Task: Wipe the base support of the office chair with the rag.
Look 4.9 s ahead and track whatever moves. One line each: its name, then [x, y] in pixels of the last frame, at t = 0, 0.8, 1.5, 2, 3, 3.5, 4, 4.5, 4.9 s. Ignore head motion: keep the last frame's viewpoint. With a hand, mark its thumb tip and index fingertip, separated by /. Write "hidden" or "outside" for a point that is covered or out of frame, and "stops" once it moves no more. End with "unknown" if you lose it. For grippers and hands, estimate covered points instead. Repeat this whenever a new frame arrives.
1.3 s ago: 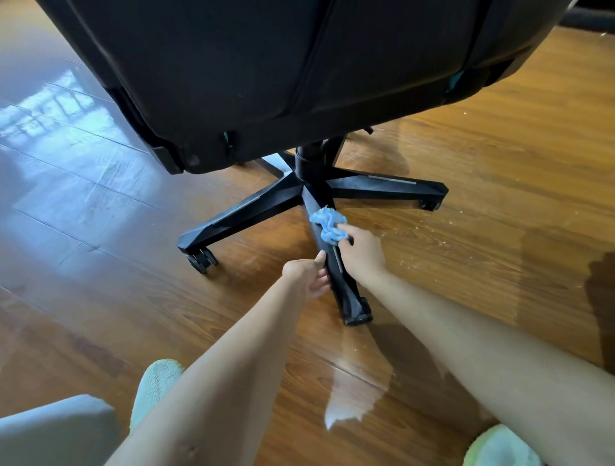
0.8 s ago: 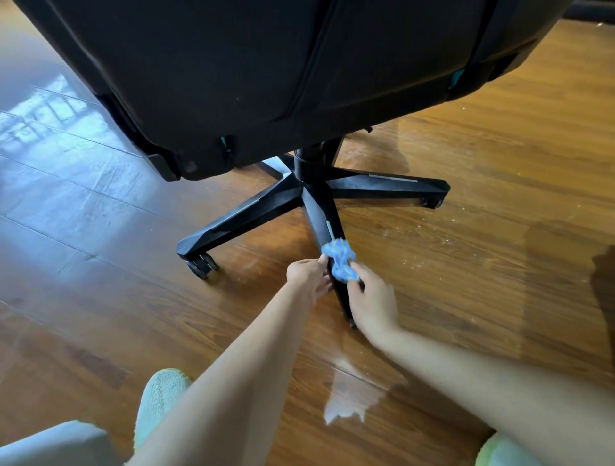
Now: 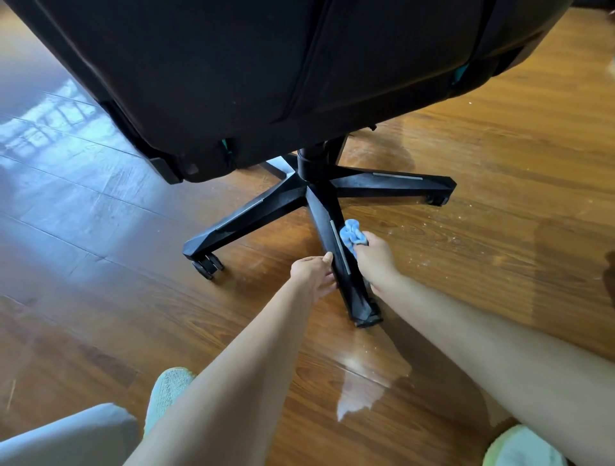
blue zigzag-patterned rag: [352, 235] [344, 209] [336, 196] [328, 185] [315, 200] [315, 207] [316, 227] [322, 254] [305, 196]
left hand: [332, 256]/[331, 259] [331, 258]/[313, 230] [331, 258]/[314, 229] [329, 258]/[318, 229] [325, 263]/[331, 260] [344, 275]/[344, 278] [328, 292]/[342, 283] [298, 285]/[309, 275] [296, 278]/[300, 271]
right hand: [359, 248]/[346, 243] [348, 222]/[338, 218] [347, 212]/[336, 202] [334, 202]/[330, 183] [313, 228]/[306, 226] [317, 238]/[312, 236] [330, 251]/[321, 256] [343, 270]/[332, 277] [307, 217]/[299, 217]

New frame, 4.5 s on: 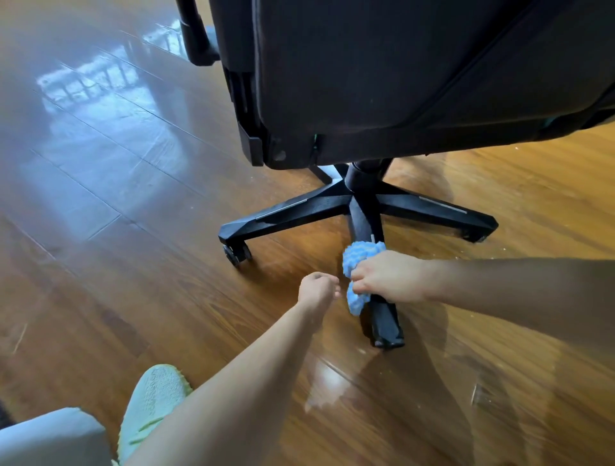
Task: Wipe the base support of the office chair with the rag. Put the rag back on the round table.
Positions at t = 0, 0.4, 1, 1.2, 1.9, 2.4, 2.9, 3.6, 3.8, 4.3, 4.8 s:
blue zigzag-patterned rag: [359, 266] [353, 205] [353, 221] [366, 282] [375, 306] [380, 299] [440, 274] [387, 267] [320, 279] [54, 304] hidden
left hand: [327, 292]/[341, 284] [326, 283]/[330, 277] [313, 258]/[322, 270] [328, 258]/[339, 271] [356, 264]/[355, 270] [372, 262]/[372, 263] [454, 218]/[442, 234] [382, 253]/[372, 259] [312, 265]/[319, 271] [36, 292]/[87, 293] unknown
right hand: [378, 287]/[366, 291] [351, 226]/[342, 225] [357, 244]/[352, 247] [384, 314]/[369, 313] [398, 330]/[371, 323] [408, 326]/[377, 315] [442, 237]/[452, 242] [381, 232]/[396, 231] [324, 258]/[322, 247] [59, 255]/[59, 264] unknown

